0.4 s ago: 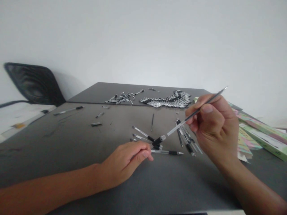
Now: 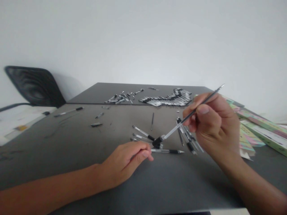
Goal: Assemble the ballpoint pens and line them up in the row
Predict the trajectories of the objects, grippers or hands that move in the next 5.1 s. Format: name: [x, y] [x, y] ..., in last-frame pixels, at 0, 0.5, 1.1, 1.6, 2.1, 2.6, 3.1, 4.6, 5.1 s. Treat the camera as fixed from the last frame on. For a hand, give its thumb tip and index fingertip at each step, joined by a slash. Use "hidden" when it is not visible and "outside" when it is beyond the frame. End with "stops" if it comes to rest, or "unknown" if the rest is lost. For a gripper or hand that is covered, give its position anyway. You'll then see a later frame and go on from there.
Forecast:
clear pen barrel with black grip: [156, 143] [156, 143] [154, 140] [148, 138] [149, 137] [149, 139] [149, 139] [152, 140] [152, 140]
black ink refill: [194, 112] [193, 111] [176, 121] hidden hidden hidden hidden hidden hidden
right hand: [196, 100]/[194, 110] [195, 99]/[192, 109] [173, 117]/[178, 124] [194, 107]/[193, 105] [206, 126]/[204, 124] [207, 127]/[203, 125] [202, 120]/[198, 118] [164, 119]/[174, 120] [163, 121]/[175, 123]

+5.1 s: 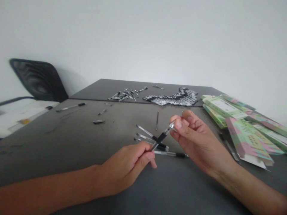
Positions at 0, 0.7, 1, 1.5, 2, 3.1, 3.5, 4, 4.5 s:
silver pen tip cone: [172, 125] [167, 129] [167, 128] [166, 127] stops
right hand: [175, 122]/[187, 125] [168, 126]/[184, 127] [166, 128]/[176, 115] [168, 129]/[169, 114] [164, 127]/[173, 112] [164, 130]/[155, 122] [160, 129]/[156, 127] [161, 129]/[153, 124] [160, 130]/[153, 126]

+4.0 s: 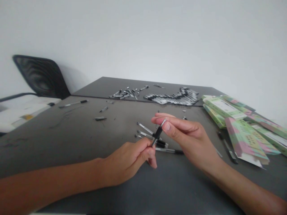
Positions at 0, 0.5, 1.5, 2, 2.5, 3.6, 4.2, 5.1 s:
clear pen barrel with black grip: [156, 137] [156, 137] [154, 133] [147, 131] [137, 125] [134, 124] [139, 127] [140, 140]
silver pen tip cone: [164, 122] [164, 123] [161, 119] [151, 111] [145, 110] [142, 112] [148, 117] [148, 120]
left hand: [153, 149]/[154, 160] [153, 149]/[152, 162] [151, 145]/[151, 154] [148, 141]/[151, 141] [139, 135]/[134, 138] [136, 129]/[130, 137] [136, 131]/[128, 143] [138, 156]/[131, 155]
right hand: [161, 125]/[154, 120] [161, 126]/[154, 123] [174, 112]/[172, 103] [203, 103]/[213, 113] [195, 126]/[193, 125] [184, 128]/[185, 127] [174, 124]/[177, 126] [103, 109]/[103, 108]

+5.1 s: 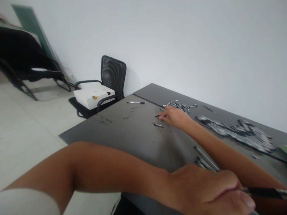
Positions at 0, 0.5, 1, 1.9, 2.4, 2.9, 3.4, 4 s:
clear pen barrel with black grip: [256, 192] [246, 181] [241, 180] [236, 182] [247, 193] [265, 208] [262, 209] [246, 182]
silver pen tip cone: [258, 168] [280, 179] [268, 178] [262, 183] hidden hidden hidden hidden
clear pen cap with black clip: [158, 116] [188, 121] outside outside [285, 201] outside outside [269, 176]
left hand: [253, 213]/[232, 201] [246, 194]/[228, 194] [243, 187]/[224, 195] [235, 186]/[229, 198] [237, 193]/[226, 202] [241, 204]/[227, 213] [237, 205]/[225, 212] [239, 185]/[224, 201]
right hand: [161, 117]/[158, 115] [187, 125]/[186, 123] [282, 185]/[274, 174] outside outside/[265, 186] outside/[270, 147] outside/[262, 151] [260, 200]/[241, 193]

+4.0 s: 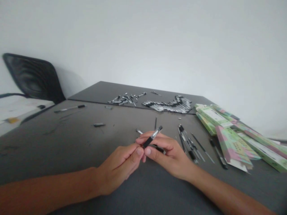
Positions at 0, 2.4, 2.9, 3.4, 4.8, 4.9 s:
clear pen barrel with black grip: [147, 143] [189, 101] hidden hidden hidden hidden
right hand: [146, 153]/[138, 154] [185, 99]/[187, 97] [187, 94]/[188, 92] [197, 92]/[199, 87] [202, 152]/[202, 151] [204, 154]/[201, 152]

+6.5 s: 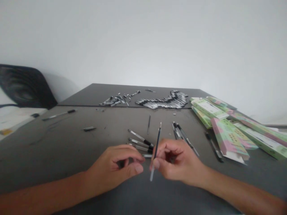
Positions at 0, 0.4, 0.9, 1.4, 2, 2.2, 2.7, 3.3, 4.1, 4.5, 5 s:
black ink refill: [156, 152] [147, 158] [143, 152] [144, 153] [145, 153] [145, 153] [145, 154] [143, 149] [132, 129] [132, 131] [140, 133]
clear pen barrel with black grip: [185, 137] [185, 137] [185, 137] [185, 137] [186, 136] [187, 136] [186, 136] [183, 122] [141, 146] [130, 153] [131, 156]
black ink refill: hidden hidden hidden [192, 144] [196, 144] [199, 143] stops
left hand: [143, 166]/[144, 166] [144, 171]/[144, 176] [141, 164]/[140, 168] [139, 166]/[139, 170] [139, 167]/[139, 170] [139, 167]/[139, 172] [139, 168]/[138, 173] [139, 163]/[139, 171] [132, 140]/[134, 150] [129, 146]/[124, 157] [132, 150]/[128, 161]
right hand: [150, 170]/[156, 164] [142, 170]/[143, 166] [184, 120]/[187, 120] [179, 125]/[182, 129] [180, 128]/[180, 127] [180, 130]/[182, 131] [182, 132]/[181, 128] [180, 117]/[176, 109] [130, 156]/[134, 151] [132, 142]/[123, 136] [128, 153]/[127, 155]

